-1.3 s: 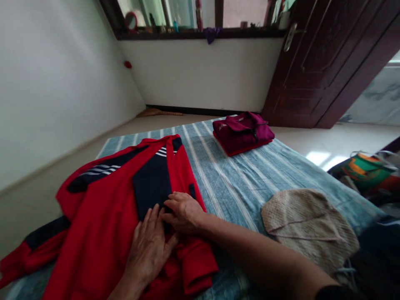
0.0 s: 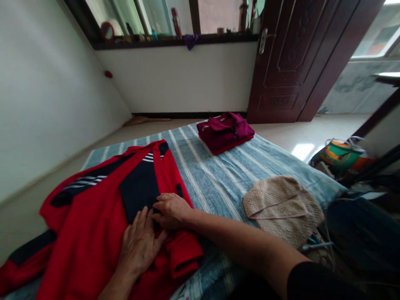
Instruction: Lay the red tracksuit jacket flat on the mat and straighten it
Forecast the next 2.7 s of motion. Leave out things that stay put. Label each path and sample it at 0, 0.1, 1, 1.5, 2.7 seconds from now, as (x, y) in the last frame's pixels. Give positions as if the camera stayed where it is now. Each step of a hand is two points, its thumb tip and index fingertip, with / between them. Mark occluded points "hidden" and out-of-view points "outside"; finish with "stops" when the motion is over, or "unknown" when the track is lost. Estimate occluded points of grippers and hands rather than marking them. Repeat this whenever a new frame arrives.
left hand: (165, 228)/(151, 213) (164, 228)/(151, 212) (169, 234)/(153, 218) (170, 236)/(153, 219) (172, 236)/(154, 220)
right hand: (149, 217)/(156, 213) (150, 217)/(156, 213) (155, 223)/(153, 219) (157, 225)/(153, 220) (159, 225)/(154, 219)

